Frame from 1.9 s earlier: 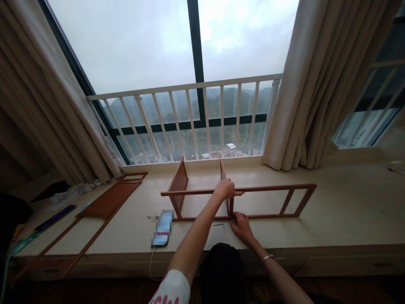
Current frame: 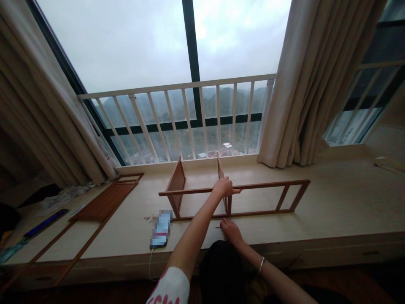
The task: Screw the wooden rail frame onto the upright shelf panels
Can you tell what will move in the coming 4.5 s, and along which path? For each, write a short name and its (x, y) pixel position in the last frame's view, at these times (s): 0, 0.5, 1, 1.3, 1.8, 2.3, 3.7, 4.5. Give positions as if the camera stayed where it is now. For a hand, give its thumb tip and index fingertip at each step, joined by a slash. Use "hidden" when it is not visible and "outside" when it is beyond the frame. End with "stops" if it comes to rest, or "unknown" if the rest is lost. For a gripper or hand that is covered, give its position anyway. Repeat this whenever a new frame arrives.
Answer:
wooden rail frame with shelf panels: (230, 198) (230, 199) (230, 199) (231, 199) (230, 199) (230, 199) (230, 199) (238, 206)
metal hex key: (219, 227) (232, 223) (234, 222) (234, 223) (231, 222) (231, 221) hidden hidden
left hand: (242, 191)/(230, 188) (242, 191)/(230, 188) (242, 191)/(230, 188) (242, 191)/(230, 188) (242, 191)/(230, 187) (242, 191)/(230, 187) (242, 191)/(230, 187) (251, 199)/(238, 194)
right hand: (227, 227)/(222, 226) (234, 225)/(232, 223) (234, 226)/(232, 224) (233, 227)/(233, 224) (236, 225)/(235, 226) (235, 223)/(234, 224) (230, 229)/(232, 213) (237, 239)/(240, 222)

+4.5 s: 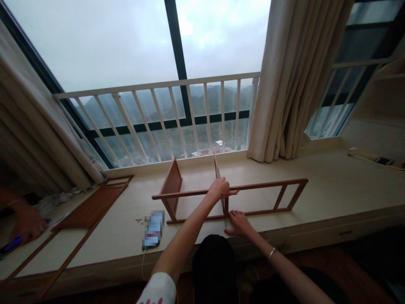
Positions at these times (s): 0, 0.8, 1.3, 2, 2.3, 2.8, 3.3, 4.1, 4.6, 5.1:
wooden rail frame with shelf panels: (227, 200) (239, 207) stops
left hand: (238, 192)/(226, 188) (254, 200)/(239, 195) stops
right hand: (227, 231)/(229, 215) (242, 239)/(245, 243) (244, 238)/(239, 240) (236, 236)/(234, 243) (235, 237)/(233, 243) (237, 237)/(236, 245) (242, 236)/(239, 242) (240, 237)/(242, 242) unknown

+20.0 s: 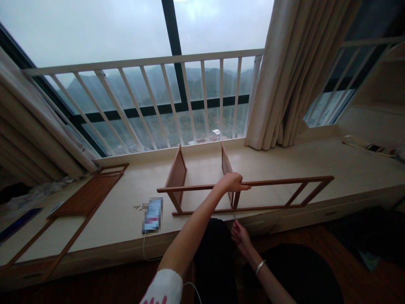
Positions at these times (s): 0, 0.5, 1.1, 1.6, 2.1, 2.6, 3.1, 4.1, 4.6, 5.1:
metal hex key: (235, 218) (235, 218) (235, 218) (236, 217) (235, 218) (235, 217) (236, 217) (236, 218) (237, 217) (242, 225)
left hand: (253, 189)/(239, 188) (254, 190)/(239, 188) (253, 189)/(240, 187) (254, 189)/(240, 187) (253, 189)/(240, 187) (253, 186)/(243, 181) (242, 173)/(228, 166) unknown
right hand: (237, 221)/(236, 229) (236, 222)/(234, 228) (237, 224)/(234, 227) (236, 222)/(235, 228) (235, 223)/(239, 229) (235, 220)/(235, 224) (237, 220)/(235, 222) (236, 220)/(239, 226) (236, 221)/(238, 224) (243, 230)/(241, 235)

